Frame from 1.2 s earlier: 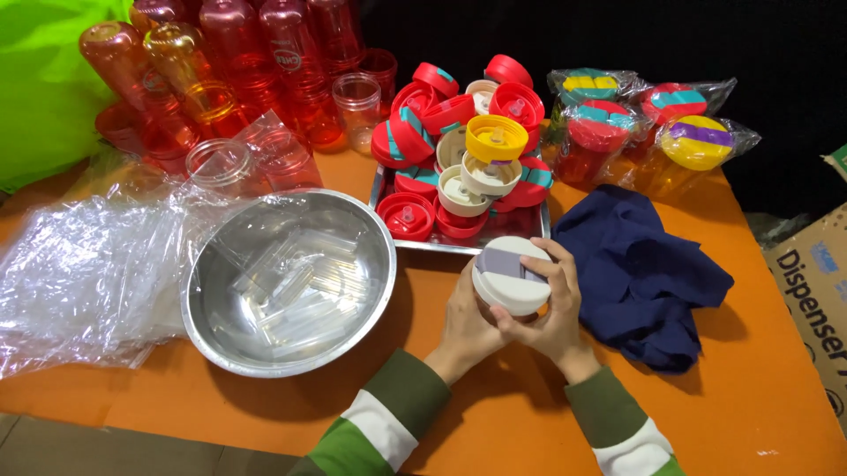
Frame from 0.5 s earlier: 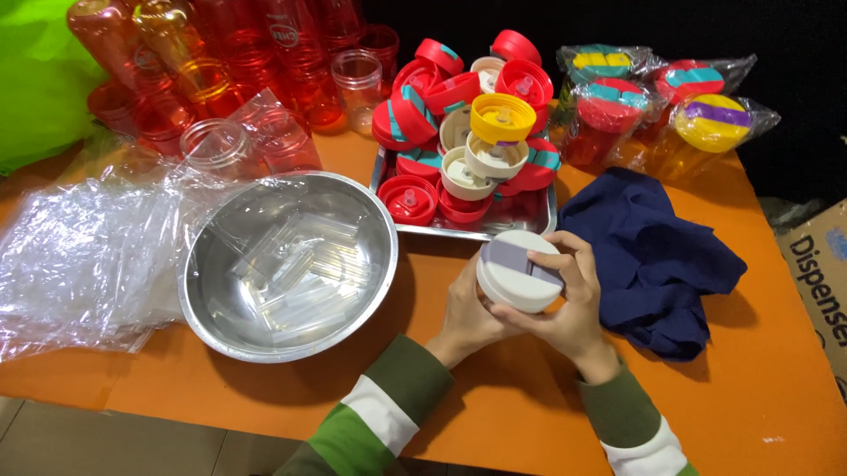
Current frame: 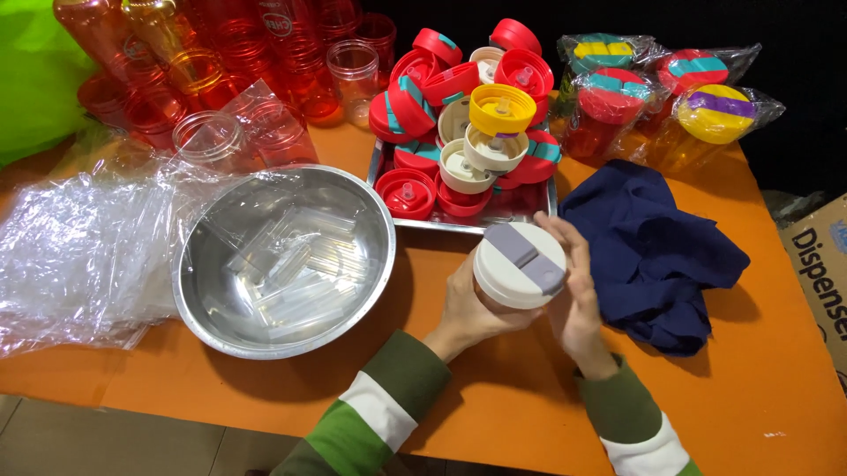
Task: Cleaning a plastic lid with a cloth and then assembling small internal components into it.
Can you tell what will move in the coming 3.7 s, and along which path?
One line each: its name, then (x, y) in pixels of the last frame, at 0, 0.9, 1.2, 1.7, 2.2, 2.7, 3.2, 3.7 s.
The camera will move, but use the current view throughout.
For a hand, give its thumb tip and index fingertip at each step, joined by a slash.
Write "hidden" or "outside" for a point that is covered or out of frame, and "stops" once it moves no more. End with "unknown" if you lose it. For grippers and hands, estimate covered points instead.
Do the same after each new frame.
clear cup with white lid and gray strip: (520, 266) (533, 281) (528, 274) (502, 266) (525, 275) (524, 278) (530, 279) (518, 274)
left hand: (542, 311)/(501, 239) (562, 328)/(525, 243) (553, 319)/(512, 238) (525, 314)/(491, 246) (530, 320)/(486, 233) (528, 330)/(487, 228) (542, 335)/(483, 230) (524, 312)/(478, 223)
right hand: (577, 276)/(557, 219) (614, 268)/(572, 219) (589, 291)/(550, 230) (508, 322)/(572, 246) (499, 309)/(542, 251) (493, 327)/(553, 243) (506, 319)/(543, 256) (487, 323)/(541, 238)

